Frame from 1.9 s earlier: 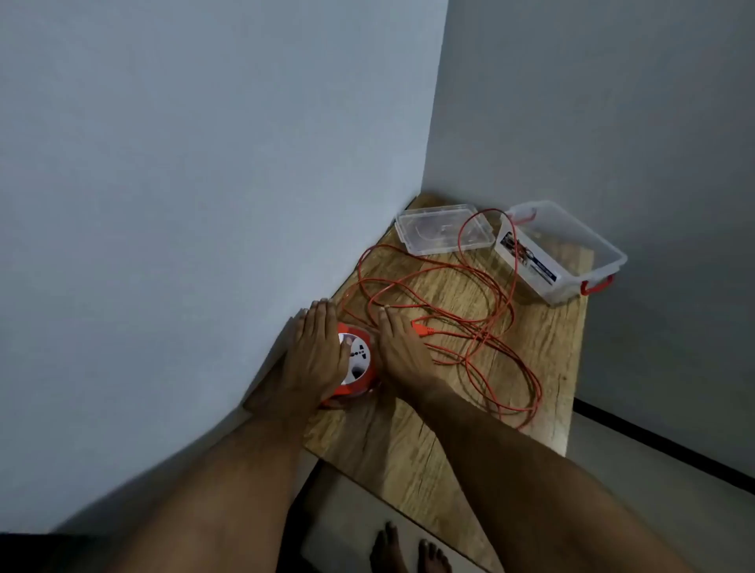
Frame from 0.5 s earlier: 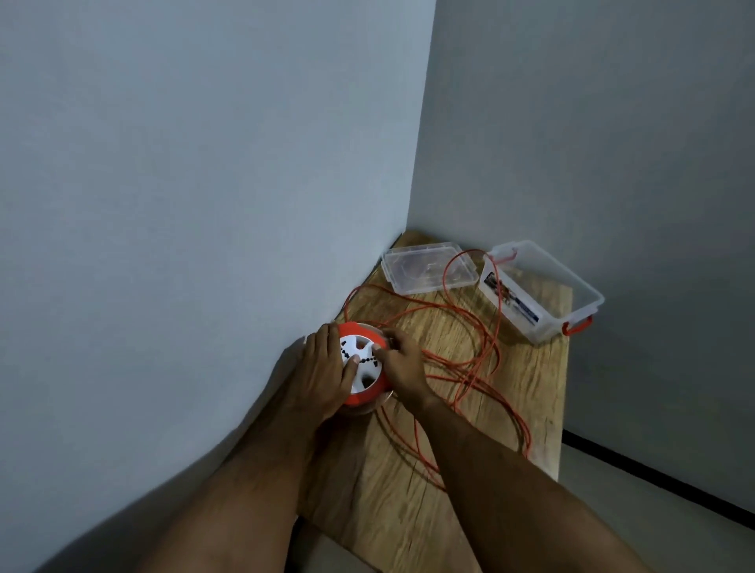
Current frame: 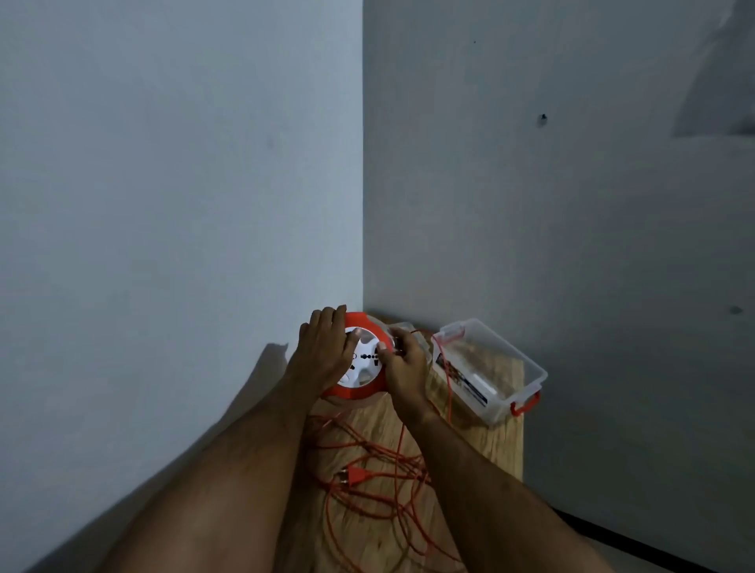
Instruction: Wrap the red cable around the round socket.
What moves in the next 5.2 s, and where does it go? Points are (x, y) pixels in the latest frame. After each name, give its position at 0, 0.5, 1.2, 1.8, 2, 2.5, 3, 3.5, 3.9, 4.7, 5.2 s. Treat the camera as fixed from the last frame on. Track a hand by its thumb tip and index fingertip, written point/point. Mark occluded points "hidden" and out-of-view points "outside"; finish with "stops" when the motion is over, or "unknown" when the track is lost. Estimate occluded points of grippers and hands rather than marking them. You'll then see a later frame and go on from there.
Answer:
round red and white socket reel: (355, 357) (377, 332) (363, 355) (366, 365) (371, 360) (382, 362) (391, 353) (400, 351) (393, 339) (404, 348) (404, 339)
red cable with plug: (387, 475) (386, 452) (358, 472) (362, 474) (360, 471) (354, 465) (363, 462) (359, 460) (359, 456) (361, 460) (366, 459)
left hand: (357, 333)/(340, 319) (397, 297)/(385, 296) (395, 313)/(372, 327) (413, 326)/(389, 335) (415, 322)/(395, 328) (422, 323)/(396, 329) (429, 309)/(406, 324) (438, 310)/(411, 317) (429, 294)/(410, 309) (441, 306)/(416, 315) (439, 294)/(419, 308)
right hand: (383, 345)/(385, 332) (407, 322)/(413, 306) (384, 353)/(391, 317) (368, 394)/(363, 351) (362, 375)/(374, 343) (386, 349)/(392, 362) (385, 374)/(396, 327) (399, 331)/(418, 352) (392, 356)/(405, 333) (410, 326)/(424, 352) (397, 362)/(410, 330)

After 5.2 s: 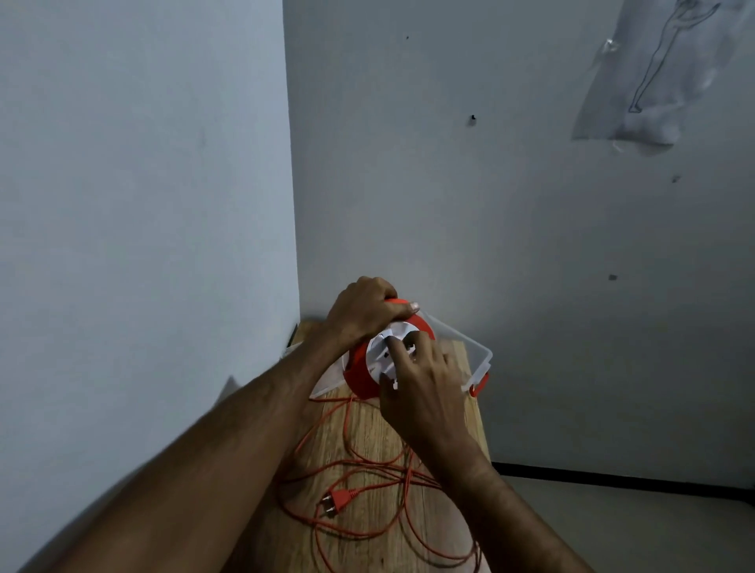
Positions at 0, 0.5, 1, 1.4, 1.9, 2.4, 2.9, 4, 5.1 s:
right hand: (386, 377)/(395, 342) (378, 367)/(402, 334) (392, 339)/(412, 353) (407, 347)/(419, 355) (397, 382)/(373, 361) (379, 349)/(409, 323) (395, 386)/(383, 345) (381, 341)/(408, 341) (381, 335)/(412, 333)

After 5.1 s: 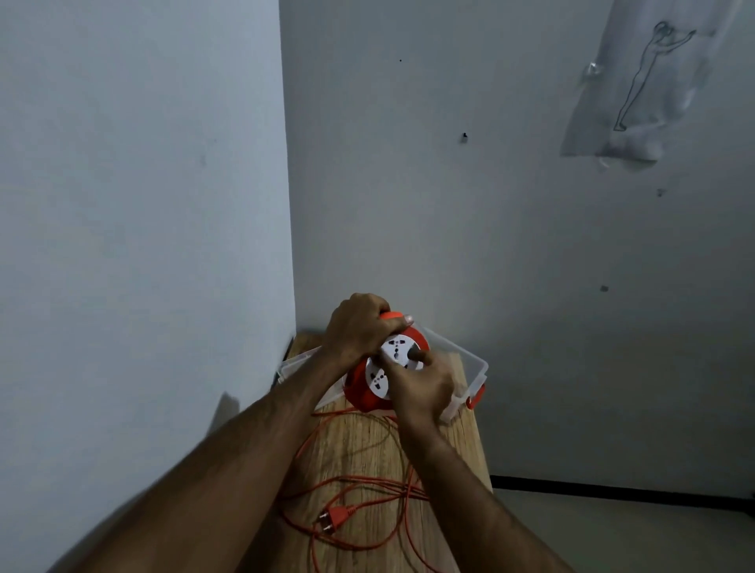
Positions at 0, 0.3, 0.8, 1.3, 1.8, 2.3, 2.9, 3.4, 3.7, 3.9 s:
left hand: (409, 312)/(386, 327) (403, 317)/(379, 333) (405, 318)/(381, 341) (402, 323)/(376, 343) (395, 320)/(376, 339) (405, 323)/(381, 343) (412, 325)/(384, 341) (399, 312)/(382, 330) (404, 316)/(384, 336) (399, 318)/(380, 337)
right hand: (378, 349)/(408, 346) (385, 358)/(395, 368) (374, 399)/(393, 348) (367, 365)/(397, 352) (401, 371)/(414, 368) (371, 388)/(391, 352) (394, 349)/(398, 377) (375, 385)/(388, 355) (367, 383)/(394, 351) (367, 377)/(385, 350)

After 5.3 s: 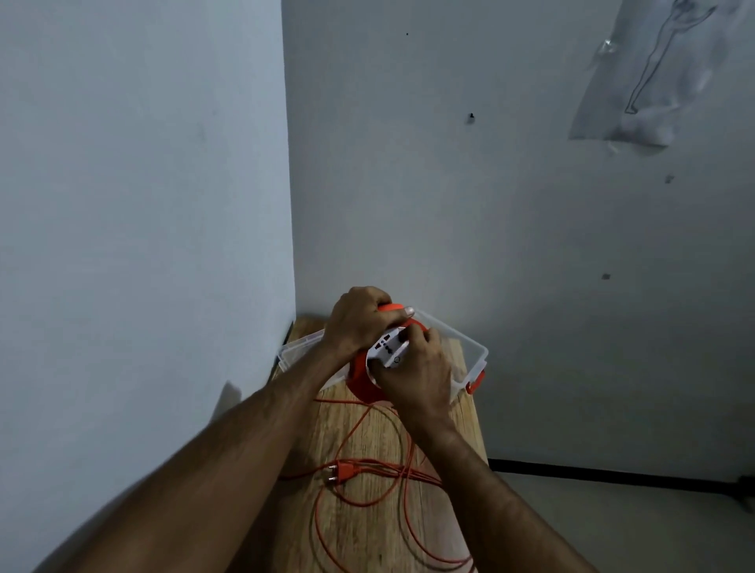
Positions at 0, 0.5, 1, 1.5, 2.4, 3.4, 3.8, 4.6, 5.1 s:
left hand: (409, 304)/(388, 322) (415, 307)/(391, 320) (408, 294)/(389, 311) (414, 301)/(392, 316) (412, 289)/(394, 305) (416, 303)/(393, 318) (411, 295)/(394, 309) (421, 309)/(399, 316) (400, 288)/(386, 304)
right hand: (369, 355)/(397, 331) (405, 329)/(406, 361) (374, 369)/(401, 333) (378, 341)/(409, 326) (382, 358)/(405, 335) (407, 331)/(408, 355) (378, 361)/(410, 331) (412, 331)/(411, 358) (396, 349)/(415, 335)

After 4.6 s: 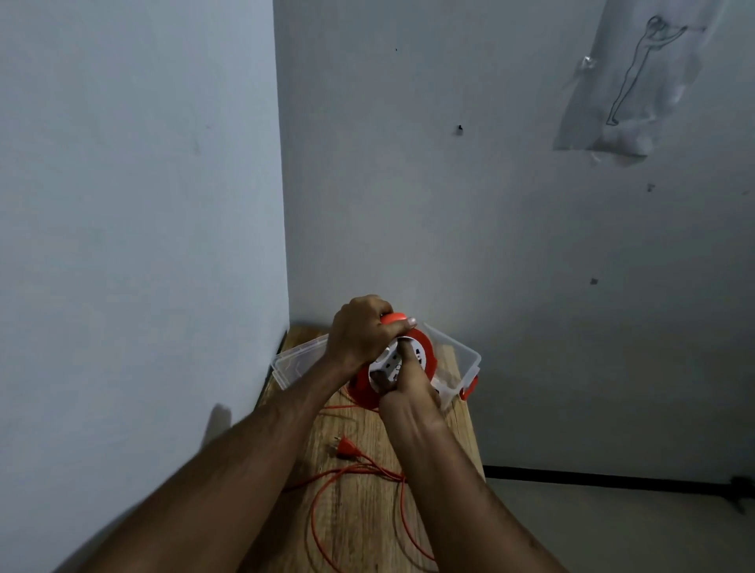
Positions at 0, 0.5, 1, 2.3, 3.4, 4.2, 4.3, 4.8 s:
left hand: (413, 315)/(392, 322) (392, 294)/(379, 311) (409, 303)/(390, 318) (407, 301)/(389, 314) (395, 295)/(379, 315) (404, 299)/(387, 311) (409, 304)/(390, 315) (391, 296)/(376, 316)
right hand: (404, 336)/(404, 364) (388, 354)/(407, 339) (372, 359)/(396, 336) (369, 359)/(402, 331) (404, 350)/(415, 346) (384, 333)/(412, 340) (402, 328)/(410, 352) (401, 352)/(411, 353)

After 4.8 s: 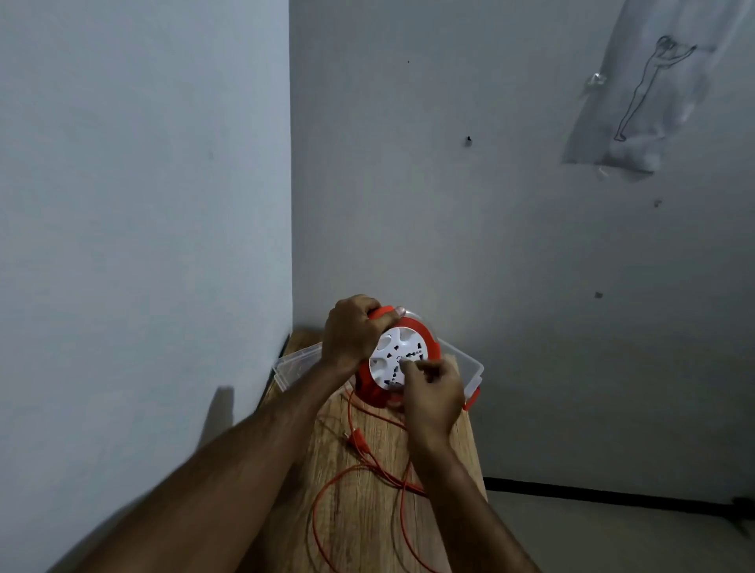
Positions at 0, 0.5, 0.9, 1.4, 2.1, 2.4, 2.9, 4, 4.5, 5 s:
red cable with plug: (375, 473) (379, 474) (377, 473) (380, 469) (385, 470) (379, 458) (382, 452) (389, 451) stops
left hand: (396, 305)/(381, 324) (410, 310)/(391, 322) (411, 314)/(391, 325) (398, 310)/(381, 326) (408, 311)/(389, 321) (415, 317)/(394, 327) (403, 310)/(386, 323) (419, 318)/(397, 326) (412, 311)/(395, 322) (404, 312)/(386, 323)
right hand: (405, 362)/(415, 363) (375, 362)/(402, 341) (397, 344)/(413, 360) (401, 362)/(412, 366) (374, 358)/(403, 341) (410, 339)/(415, 374) (409, 354)/(420, 357) (415, 344)/(416, 381) (376, 369)/(407, 345) (364, 364)/(394, 340)

